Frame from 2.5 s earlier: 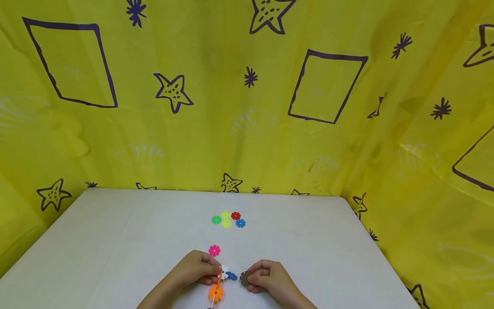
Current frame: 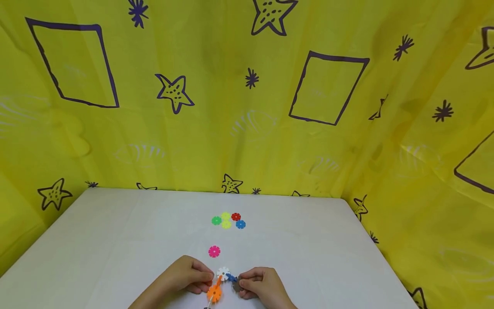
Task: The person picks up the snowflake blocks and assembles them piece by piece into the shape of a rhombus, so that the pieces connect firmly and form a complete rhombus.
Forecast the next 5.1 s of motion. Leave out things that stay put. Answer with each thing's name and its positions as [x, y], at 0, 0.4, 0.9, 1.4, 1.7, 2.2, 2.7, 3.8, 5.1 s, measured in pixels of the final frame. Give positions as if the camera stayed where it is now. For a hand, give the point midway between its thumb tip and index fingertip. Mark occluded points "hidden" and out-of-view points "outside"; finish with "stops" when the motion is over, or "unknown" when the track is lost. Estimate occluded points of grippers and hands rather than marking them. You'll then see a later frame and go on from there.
multicolored snowflake block assembly: [217, 288] [219, 283] [225, 270] stops
brown snowflake block: [238, 285] [239, 281] [245, 261] stops
light blue snowflake block: [241, 224] [241, 224] [241, 224] [241, 224] [241, 224] [241, 224] [241, 224] [241, 224] [255, 251]
left hand: [217, 281] [216, 294] [226, 275] stops
right hand: [242, 282] [242, 279] [248, 258] [248, 258] [248, 258] [253, 248] [248, 223] [247, 226] [260, 251]

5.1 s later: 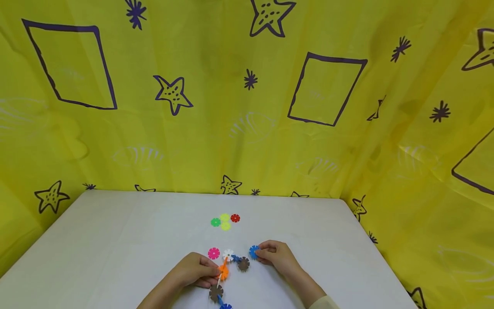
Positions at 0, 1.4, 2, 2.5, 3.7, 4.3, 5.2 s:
multicolored snowflake block assembly: [224, 272] [223, 283] [223, 282] [222, 283] [222, 285] stops
light blue snowflake block: [254, 252] [258, 264] [254, 264] [252, 266] [248, 267] stops
left hand: [223, 275] [221, 265] [224, 261] [224, 263] [224, 263] [225, 264] [224, 267]
right hand: [260, 253] [263, 265] [259, 266] [256, 268] [253, 270] stops

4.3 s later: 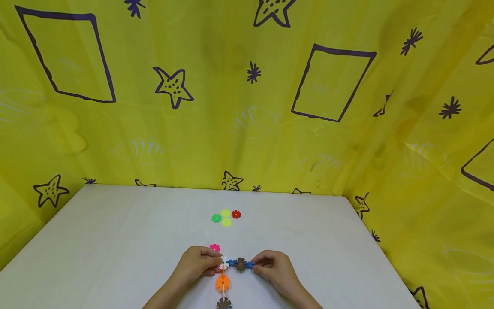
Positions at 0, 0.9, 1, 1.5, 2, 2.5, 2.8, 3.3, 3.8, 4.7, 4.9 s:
multicolored snowflake block assembly: [223, 282] [222, 284] [222, 284] [222, 285] [223, 285] [222, 285] [222, 286] [220, 287] [213, 291] [193, 295] [193, 295]
brown snowflake block: [241, 264] [239, 266] [239, 266] [239, 267] [240, 267] [239, 267] [239, 268] [237, 268] [229, 271] [211, 273] [211, 274]
light blue snowflake block: [249, 265] [248, 266] [248, 267] [246, 267] [247, 266] [247, 266] [247, 267] [245, 268] [239, 270] [221, 271] [221, 271]
left hand: [226, 261] [225, 264] [225, 264] [225, 265] [225, 266] [225, 266] [225, 266] [223, 267] [215, 271] [195, 275] [195, 275]
right hand: [254, 267] [253, 270] [253, 270] [250, 270] [251, 270] [251, 270] [251, 270] [250, 267] [251, 263] [220, 247] [216, 250]

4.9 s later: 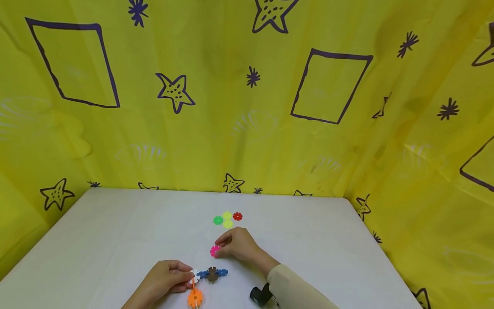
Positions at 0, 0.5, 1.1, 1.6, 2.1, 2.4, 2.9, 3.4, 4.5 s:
brown snowflake block: [212, 275] [213, 275] [213, 275] [213, 275] [213, 275] [213, 275] [213, 275] [214, 275] [215, 265]
pink snowflake block: [215, 251] [220, 251] [233, 260] [237, 269] [234, 273] [233, 273] [232, 274] [232, 275] [232, 263]
right hand: [218, 252] [222, 253] [235, 258] [240, 267] [238, 270] [237, 272] [234, 273] [233, 273] [243, 264]

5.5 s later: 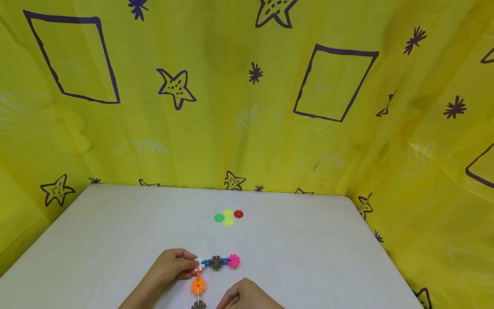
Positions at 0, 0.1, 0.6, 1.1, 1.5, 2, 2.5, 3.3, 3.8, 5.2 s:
multicolored snowflake block assembly: [198, 286] [199, 285] [206, 278] [208, 276] [208, 280] [213, 285] [213, 289] [213, 290] [213, 290] [218, 300]
brown snowflake block: [216, 263] [217, 262] [215, 254] [214, 252] [213, 256] [206, 262] [201, 267] [201, 267] [202, 268] [210, 277]
light blue snowflake block: [225, 261] [225, 261] [223, 249] [221, 248] [220, 250] [212, 253] [205, 257] [205, 258] [205, 258] [216, 267]
pink snowflake block: [234, 261] [234, 261] [230, 247] [228, 244] [227, 246] [217, 247] [209, 249] [210, 250] [210, 251] [221, 260]
red snowflake block: [239, 214] [239, 214] [239, 214] [239, 214] [239, 214] [239, 214] [239, 214] [237, 214] [240, 216] [232, 258]
left hand: [202, 264] [202, 264] [200, 262] [200, 262] [199, 267] [198, 252] [210, 247] [211, 249] [211, 249] [223, 259]
right hand: outside outside [238, 284] [256, 284] [257, 284] [257, 269] [253, 255] [243, 213] [244, 217] [235, 259]

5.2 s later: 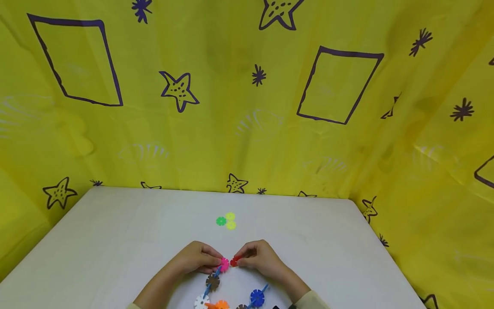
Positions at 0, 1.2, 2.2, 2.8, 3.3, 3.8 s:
multicolored snowflake block assembly: [221, 305] [220, 305] [220, 306] [219, 306] [217, 305] [203, 297]
brown snowflake block: [212, 282] [211, 283] [210, 283] [208, 283] [205, 287] [204, 289]
light blue snowflake block: [218, 271] [217, 273] [215, 274] [213, 273] [209, 276] [208, 277]
pink snowflake block: [224, 264] [224, 266] [221, 266] [218, 266] [213, 268] [212, 270]
red snowflake block: [235, 262] [230, 262] [228, 262] [227, 262] [222, 263] [221, 264]
left hand: [226, 263] [226, 265] [223, 263] [220, 264] [216, 265] [215, 266]
right hand: [238, 263] [232, 264] [234, 262] [237, 258] [242, 232] [237, 226]

